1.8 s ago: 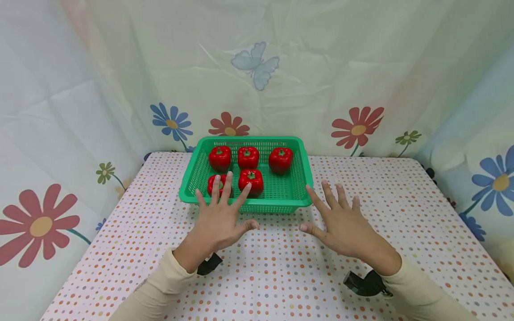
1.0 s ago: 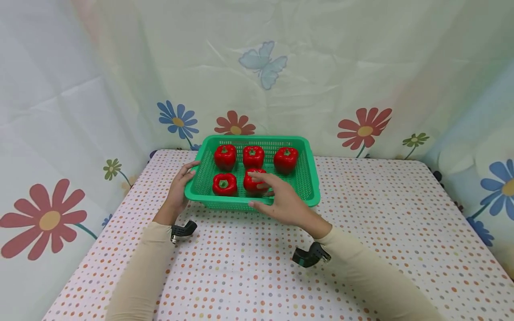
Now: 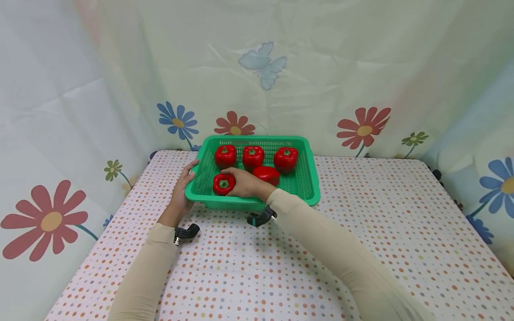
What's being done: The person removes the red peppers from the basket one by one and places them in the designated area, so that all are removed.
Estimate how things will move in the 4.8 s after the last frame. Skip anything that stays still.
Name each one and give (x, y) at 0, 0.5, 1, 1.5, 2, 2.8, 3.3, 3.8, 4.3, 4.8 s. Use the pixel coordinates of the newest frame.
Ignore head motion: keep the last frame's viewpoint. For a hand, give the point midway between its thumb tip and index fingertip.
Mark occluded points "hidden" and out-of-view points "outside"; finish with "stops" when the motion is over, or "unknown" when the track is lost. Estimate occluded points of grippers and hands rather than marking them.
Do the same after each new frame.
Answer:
red bell pepper: (224, 185) (224, 184) (228, 174) (257, 154) (319, 130) (324, 157) (325, 159) stops
right hand: (235, 183) (236, 184) (238, 173) (268, 151) (331, 127) (337, 154) (338, 157) (308, 142) (269, 174) (269, 176)

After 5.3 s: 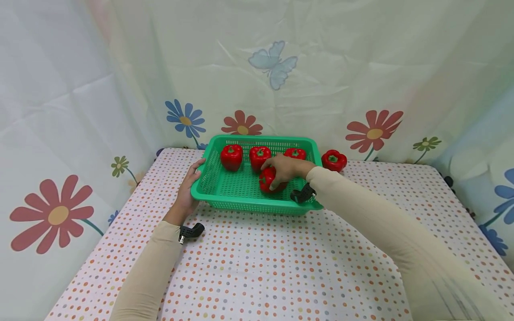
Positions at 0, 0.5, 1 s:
red bell pepper: (271, 180) (271, 177) (293, 146)
right hand: (277, 178) (279, 177) (305, 142)

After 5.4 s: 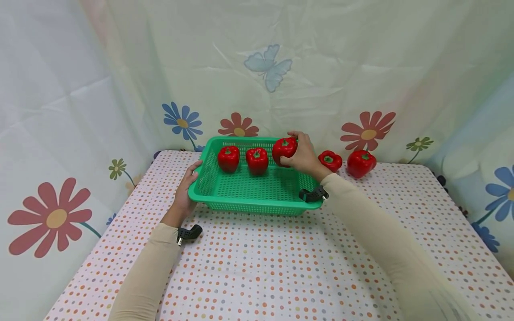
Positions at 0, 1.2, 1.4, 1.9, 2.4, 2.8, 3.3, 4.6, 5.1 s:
red bell pepper: (285, 151) (390, 143) (399, 151) (392, 169) stops
right hand: (297, 145) (403, 136) (414, 145) (408, 164) (408, 161) (363, 136) (288, 133) (267, 157) (267, 155)

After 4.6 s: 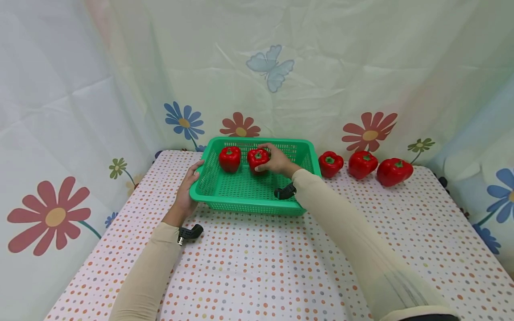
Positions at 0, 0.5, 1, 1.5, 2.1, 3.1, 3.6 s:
red bell pepper: (259, 160) (259, 159) (268, 148) (332, 148) (341, 180) (335, 188) hidden
right hand: (269, 158) (269, 155) (279, 143) (344, 144) (354, 176) (333, 157) (269, 139)

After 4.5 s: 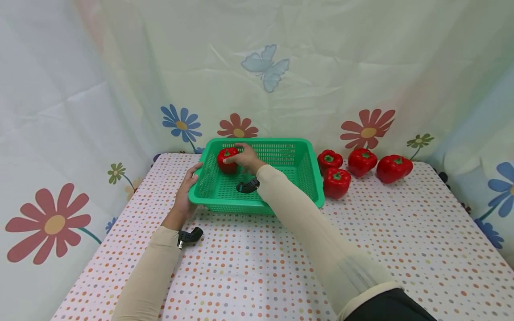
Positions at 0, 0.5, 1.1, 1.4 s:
red bell pepper: (228, 160) (225, 161) (235, 151) (246, 148)
right hand: (241, 153) (238, 157) (248, 145) (260, 141)

